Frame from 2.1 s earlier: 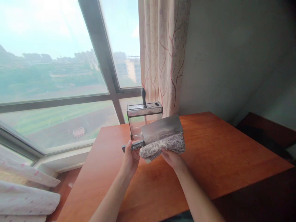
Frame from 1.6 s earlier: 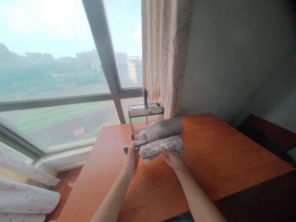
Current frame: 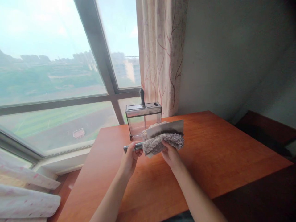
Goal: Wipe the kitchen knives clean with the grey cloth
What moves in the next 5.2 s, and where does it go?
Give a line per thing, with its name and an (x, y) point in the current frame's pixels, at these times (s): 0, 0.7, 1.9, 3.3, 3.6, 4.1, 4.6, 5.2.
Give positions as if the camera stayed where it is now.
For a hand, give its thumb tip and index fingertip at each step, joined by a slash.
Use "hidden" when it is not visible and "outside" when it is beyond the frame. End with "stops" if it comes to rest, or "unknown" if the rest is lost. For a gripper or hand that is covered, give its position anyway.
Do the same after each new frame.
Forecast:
steel cleaver with dark handle: (159, 130) (145, 133) (140, 133) (142, 149) (140, 145) (141, 150) stops
grey patterned cloth: (163, 142) (168, 138) (164, 140) (154, 149) (154, 159) (153, 149) (154, 156) (158, 167)
left hand: (136, 143)/(141, 143) (119, 138)/(124, 140) (113, 128)/(118, 132) (141, 114)/(144, 123) (132, 112)/(136, 120) (138, 114)/(141, 123) (133, 114)/(137, 122) (129, 115)/(134, 123)
right hand: (162, 141)/(164, 136) (166, 140)/(168, 135) (163, 142)/(164, 136) (150, 142)/(149, 133) (149, 154)/(149, 146) (148, 142)/(147, 133) (150, 148)/(149, 144) (157, 152)/(152, 150)

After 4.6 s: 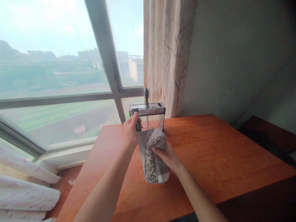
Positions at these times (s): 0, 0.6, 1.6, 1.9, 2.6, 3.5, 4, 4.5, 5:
steel cleaver with dark handle: (143, 147) (144, 148) (144, 153) (142, 150) (145, 153) (142, 153) (140, 146) (139, 149) (142, 154)
grey patterned cloth: (156, 157) (160, 168) (158, 153) (157, 163) (159, 158) (155, 156) (156, 169) (154, 163) (157, 157)
left hand: (137, 114)/(141, 122) (133, 114)/(137, 122) (141, 119)/(144, 128) (135, 116)/(139, 124) (140, 117)/(144, 126) (141, 117)/(145, 125) (130, 113)/(134, 121) (132, 116)/(137, 123) (139, 116)/(143, 126)
right hand: (153, 148)/(152, 144) (160, 153)/(155, 151) (157, 143)/(156, 139) (152, 154)/(152, 147) (158, 142)/(153, 137) (150, 145)/(150, 136) (149, 158)/(149, 152) (147, 153)/(148, 146) (150, 150)/(151, 139)

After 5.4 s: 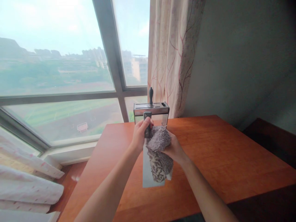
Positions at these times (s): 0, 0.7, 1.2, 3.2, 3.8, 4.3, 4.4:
steel cleaver with dark handle: (146, 157) (148, 160) (151, 160) hidden (144, 143) (142, 146) (142, 146)
grey patterned cloth: (160, 153) (162, 154) (167, 153) (161, 163) (160, 166) (158, 157) (158, 157)
right hand: (154, 148)/(154, 131) (158, 150)/(157, 136) (164, 149)/(163, 137) (156, 153)/(155, 145) (153, 154)/(153, 148) (149, 145)/(148, 139) (149, 145)/(148, 139)

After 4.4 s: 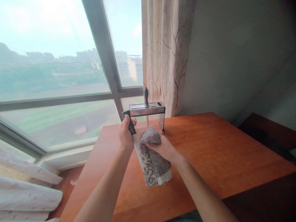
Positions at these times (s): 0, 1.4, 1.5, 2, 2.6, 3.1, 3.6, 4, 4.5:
steel cleaver with dark handle: (138, 147) (148, 133) (148, 135) (152, 134) (146, 133) (148, 133) (158, 129) (167, 130) (166, 130)
grey patterned cloth: (154, 157) (164, 144) (164, 148) (170, 144) (168, 148) (168, 148) (170, 145) (173, 141) (182, 139)
left hand: (127, 116)/(135, 123) (116, 129)/(119, 138) (121, 131)/(122, 138) (134, 136)/(140, 139) (127, 135)/(132, 140) (128, 135)/(135, 138) (139, 136)/(145, 138) (149, 141)/(157, 141) (149, 140)/(156, 148)
right hand: (145, 145)/(144, 140) (173, 133)/(169, 133) (173, 133)/(164, 135) (183, 132)/(170, 129) (176, 135)/(169, 136) (175, 136)/(171, 136) (181, 139)/(175, 134) (179, 135)/(176, 132) (190, 135)/(186, 130)

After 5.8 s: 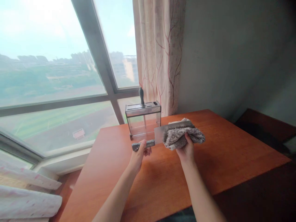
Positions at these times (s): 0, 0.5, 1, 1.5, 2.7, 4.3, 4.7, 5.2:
steel cleaver with dark handle: (163, 133) (170, 128) (168, 127) (159, 132) (156, 133) (171, 129) (168, 128) (163, 129)
grey patterned cloth: (182, 135) (175, 137) (167, 140) (182, 133) (184, 134) (176, 138) (163, 141) (177, 136)
left hand: (146, 141)/(150, 151) (153, 143)/(156, 143) (151, 142)/(152, 136) (141, 139)/(145, 141) (136, 139)/(141, 141) (156, 146)/(158, 148) (154, 144)/(153, 140) (144, 140)/(148, 140)
right hand: (185, 133)/(183, 129) (177, 135)/(176, 130) (168, 137)/(167, 132) (182, 131)/(183, 127) (182, 132)/(184, 128) (178, 135)/(174, 132) (162, 142)/(163, 135) (175, 134)/(177, 129)

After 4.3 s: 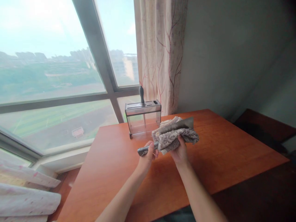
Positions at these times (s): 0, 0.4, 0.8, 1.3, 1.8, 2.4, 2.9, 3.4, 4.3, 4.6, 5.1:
steel cleaver with dark handle: (171, 128) (168, 127) (163, 128) (161, 129) (168, 126) (166, 126) (168, 126) (167, 130) (171, 126) (164, 131) (148, 134)
grey patterned cloth: (176, 138) (163, 140) (176, 135) (179, 135) (164, 140) (162, 141) (164, 141) (181, 134) (176, 135) (186, 132) (174, 142)
left hand: (156, 145)/(157, 147) (154, 143)/(153, 139) (143, 139)/(148, 139) (144, 139)/(149, 139) (151, 142)/(153, 138) (150, 142)/(151, 138) (152, 142)/(153, 139) (157, 143)/(159, 139) (155, 142)/(157, 139) (146, 139)/(150, 138) (124, 132)/(130, 137)
right hand: (178, 134)/(174, 131) (162, 141)/(163, 135) (175, 133)/(176, 128) (181, 132)/(179, 128) (161, 140)/(163, 133) (159, 140)/(161, 133) (161, 140)/(162, 133) (182, 131)/(180, 128) (176, 131)/(174, 128) (187, 128)/(186, 125) (172, 138)/(172, 134)

